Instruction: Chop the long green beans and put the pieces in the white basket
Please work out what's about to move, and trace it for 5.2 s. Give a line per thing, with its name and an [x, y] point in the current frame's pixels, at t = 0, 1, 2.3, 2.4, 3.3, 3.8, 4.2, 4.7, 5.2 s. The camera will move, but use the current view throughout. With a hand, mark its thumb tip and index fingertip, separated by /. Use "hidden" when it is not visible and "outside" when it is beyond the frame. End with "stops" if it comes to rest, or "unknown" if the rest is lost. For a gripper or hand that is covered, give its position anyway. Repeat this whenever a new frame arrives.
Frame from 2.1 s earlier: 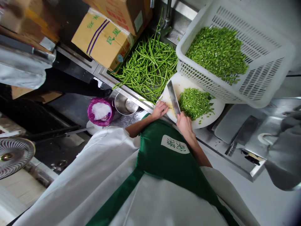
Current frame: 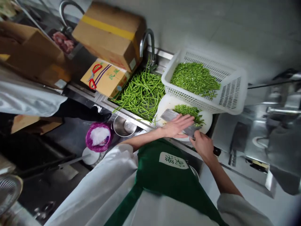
steel cleaver: [181, 123] [201, 127] [194, 133] [191, 133] [209, 141] [223, 146] [206, 137] [196, 127] [206, 133]
pile of chopped green beans: [189, 114] [188, 119] [188, 117] [187, 117] [204, 86] [190, 113] [192, 114] [191, 116] [196, 117]
left hand: [183, 134]/[190, 125] [186, 115]/[185, 107] [192, 130]/[191, 117] [193, 131]/[192, 119] [215, 92]/[213, 79] [174, 103]/[175, 103] [189, 108]/[187, 102] [189, 113]/[190, 110] [194, 115]/[195, 110]
right hand: [192, 138]/[195, 137] [199, 145]/[199, 143] [189, 136]/[188, 140] [186, 135]/[185, 138] unknown

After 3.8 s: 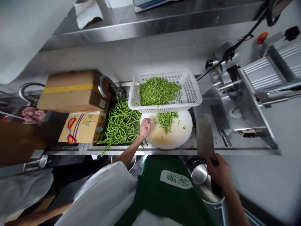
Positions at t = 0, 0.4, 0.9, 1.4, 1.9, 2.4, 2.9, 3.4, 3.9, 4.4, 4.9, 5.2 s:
steel cleaver: [205, 137] [193, 134] [180, 128] [191, 130] [176, 127] [178, 134] [172, 120] [193, 133] [190, 122] [184, 118] [168, 126] [183, 130]
pile of chopped green beans: [166, 121] [169, 120] [170, 122] [174, 121] [171, 121] [174, 121] [173, 119] stops
left hand: [149, 120]/[151, 118] [165, 116]/[162, 111] [168, 121]/[168, 116] [173, 120]/[172, 115] [175, 131]/[171, 121] [180, 133]/[179, 124] [158, 86]/[151, 80] [170, 121]/[167, 113] [161, 115]/[160, 110] [159, 97]/[157, 98] [159, 99]/[157, 100] [159, 110]/[157, 109]
right hand: [205, 156]/[208, 161] [194, 147]/[195, 148] [189, 144]/[189, 145] [193, 142]/[195, 147] [172, 139]/[174, 143] [171, 145]/[172, 152] [173, 135]/[176, 141] [201, 151]/[202, 151] [200, 137]/[201, 133] [191, 128]/[190, 124] [184, 133]/[181, 129] [195, 144]/[193, 145]

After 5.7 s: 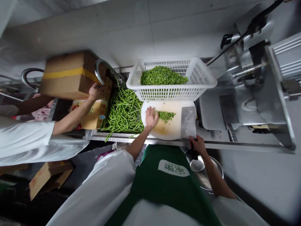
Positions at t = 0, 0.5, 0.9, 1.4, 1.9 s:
steel cleaver: [189, 123] [174, 119] [182, 106] [201, 126] [192, 131]
pile of chopped green beans: [165, 116] [174, 115] [181, 98] hidden hidden
left hand: [157, 114]/[154, 109] [180, 118]/[178, 112] [186, 100]/[188, 94] [140, 71]/[135, 68] [138, 100]/[137, 95]
right hand: [189, 137]/[192, 141] [173, 135]/[176, 139] [176, 131]/[179, 138] [200, 148]/[203, 153] [196, 148]/[196, 151]

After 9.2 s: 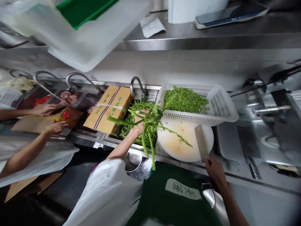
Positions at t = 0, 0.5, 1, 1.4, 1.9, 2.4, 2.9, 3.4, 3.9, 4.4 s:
steel cleaver: [202, 143] [215, 149] stops
bunch of long green beans: [148, 122] [185, 136] [184, 136] [184, 136] [183, 136] [182, 135] [189, 137] [182, 136] [185, 137] [185, 137]
left hand: [152, 119]/[154, 115] [182, 140]/[188, 131] [196, 130]/[197, 131] [196, 132]/[197, 134] [204, 130]/[206, 131] [205, 134]/[206, 135] [210, 135]/[206, 135] [202, 130]/[203, 131] [201, 130]/[201, 132] [193, 151]/[197, 153]
right hand: [206, 161]/[206, 164] [217, 165]/[215, 168] [218, 165]/[217, 166] [219, 165]/[217, 166] [219, 165]/[217, 167] [219, 165]/[217, 167] [220, 165]/[218, 168] stops

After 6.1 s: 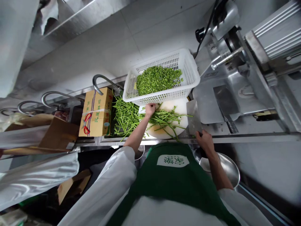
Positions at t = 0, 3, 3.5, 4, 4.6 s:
steel cleaver: [194, 117] hidden hidden [181, 126] [193, 116]
bunch of long green beans: hidden [153, 125] [153, 125] [153, 125] [162, 120]

